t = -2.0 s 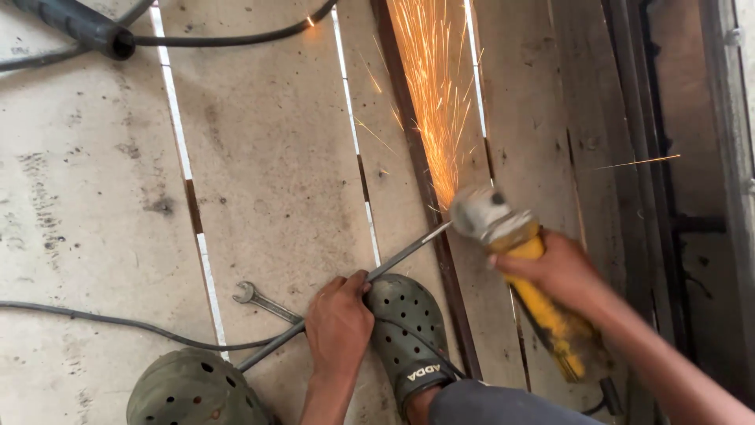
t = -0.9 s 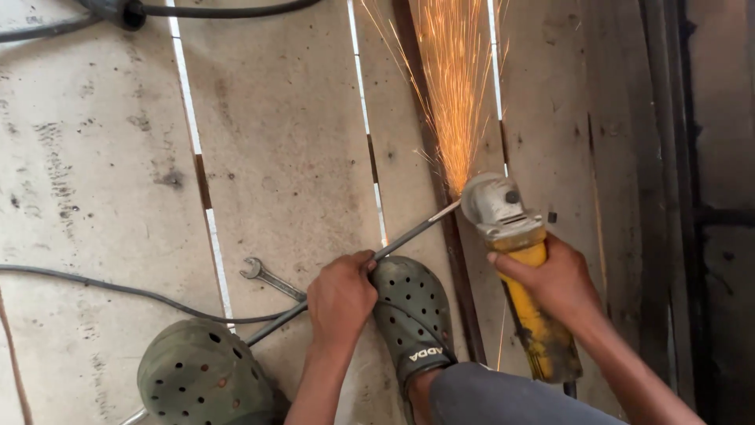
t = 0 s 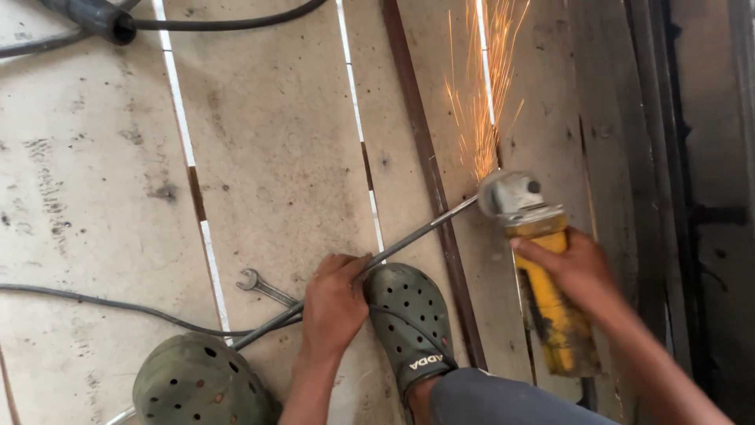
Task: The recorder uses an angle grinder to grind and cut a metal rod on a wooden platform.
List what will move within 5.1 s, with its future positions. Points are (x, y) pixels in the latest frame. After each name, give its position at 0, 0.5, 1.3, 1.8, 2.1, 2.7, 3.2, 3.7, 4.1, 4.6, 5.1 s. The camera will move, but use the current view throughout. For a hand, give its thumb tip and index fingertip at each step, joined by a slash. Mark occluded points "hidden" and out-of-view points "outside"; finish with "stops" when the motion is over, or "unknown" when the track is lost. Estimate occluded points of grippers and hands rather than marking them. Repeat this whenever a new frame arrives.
yellow angle grinder: (546, 269) (523, 280) (510, 281) (507, 283) (503, 283) (499, 288) (532, 269) (525, 267) (545, 254) (539, 266) (550, 250)
thin grey metal rod: (321, 295) (310, 306) (303, 306) (303, 307) (302, 312) (299, 312) (302, 310) (301, 300) (303, 299) (309, 297) (309, 297)
right hand: (515, 246)/(529, 243) (485, 265)/(507, 256) (460, 256)/(492, 256) (469, 270)/(493, 258) (467, 273)/(490, 257) (466, 277)/(486, 258) (497, 249)/(515, 246) (488, 244)/(507, 245) (509, 233)/(523, 239) (509, 244)/(524, 241) (531, 226)/(540, 234)

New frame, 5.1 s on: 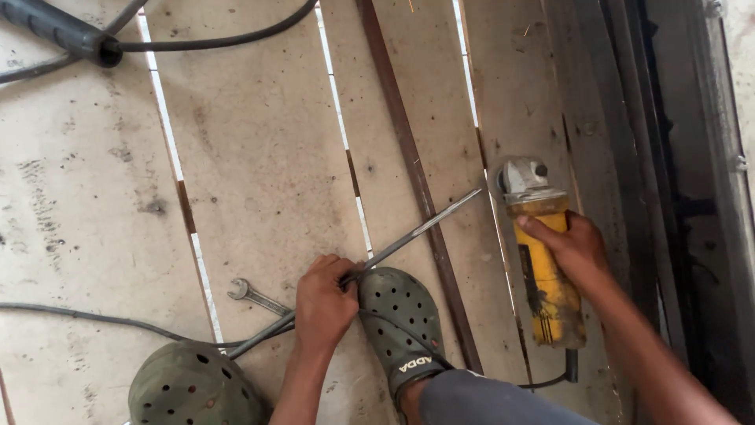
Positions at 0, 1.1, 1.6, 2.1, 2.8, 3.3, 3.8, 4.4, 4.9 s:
yellow angle grinder: (544, 250) (535, 243) (529, 247) (532, 254) (523, 247) (511, 268) (489, 277) (481, 281) (482, 279)
right hand: (524, 227)/(534, 234) (506, 220)/(521, 220) (501, 221)/(516, 219) (504, 227)/(518, 227) (497, 229)/(511, 227) (478, 248)/(498, 245) (459, 260)/(477, 249) (449, 267)/(469, 252) (450, 265)/(470, 251)

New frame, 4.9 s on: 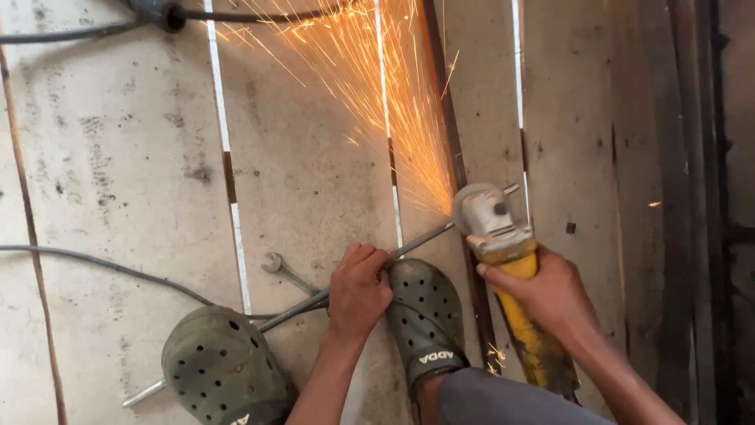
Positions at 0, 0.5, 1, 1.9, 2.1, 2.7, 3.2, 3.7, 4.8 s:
yellow angle grinder: (519, 287) (536, 276) (537, 269) (514, 257) (542, 236) (528, 252) (553, 231) (559, 233) (564, 226)
thin grey metal rod: (330, 293) (328, 292) (310, 289) (314, 285) (313, 286) (311, 286) (315, 283) (315, 282) (318, 277)
left hand: (381, 266)/(389, 259) (378, 262)/(387, 249) (374, 251)/(375, 241) (368, 251)/(377, 233) (368, 252)/(377, 234) (372, 249)/(377, 235) (372, 253)/(379, 230) (375, 252)/(383, 228) (375, 243)/(381, 231)
right hand: (489, 268)/(509, 258) (503, 256)/(523, 252) (508, 256)/(530, 251) (489, 234)/(508, 231) (513, 216)/(530, 221) (494, 232)/(514, 229) (516, 207)/(536, 209) (525, 210)/(546, 213) (540, 206)/(552, 208)

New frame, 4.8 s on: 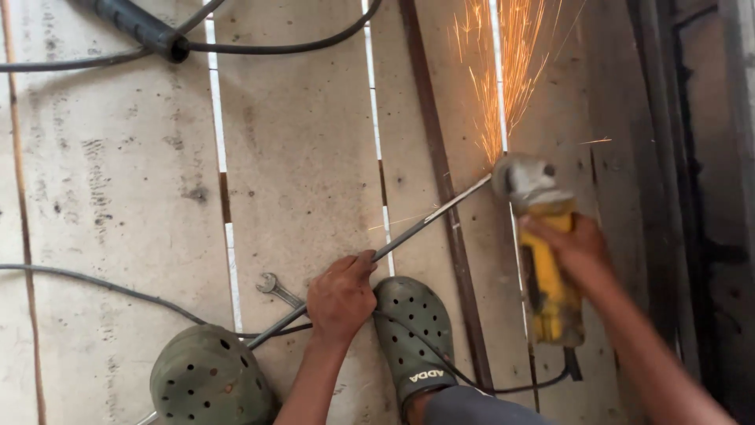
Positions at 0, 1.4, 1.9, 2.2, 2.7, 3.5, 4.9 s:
yellow angle grinder: (547, 248) (601, 309) (569, 306) (567, 265) (570, 257) (555, 228) (575, 224)
thin grey metal rod: (313, 305) (292, 291) (269, 286) (277, 280) (277, 280) (277, 280) (118, 312)
left hand: (368, 269)/(374, 257) (362, 270)/(367, 263) (395, 273)/(401, 255) (542, 367)/(541, 296) (563, 380)/(542, 285) (562, 312)/(515, 255) (99, 312)/(101, 333)
right hand: (523, 229)/(535, 231) (602, 250)/(547, 279) (601, 273)/(534, 288) (595, 218)/(537, 232) (599, 218)/(554, 220) (529, 232)/(543, 227) (422, 251)/(423, 227)

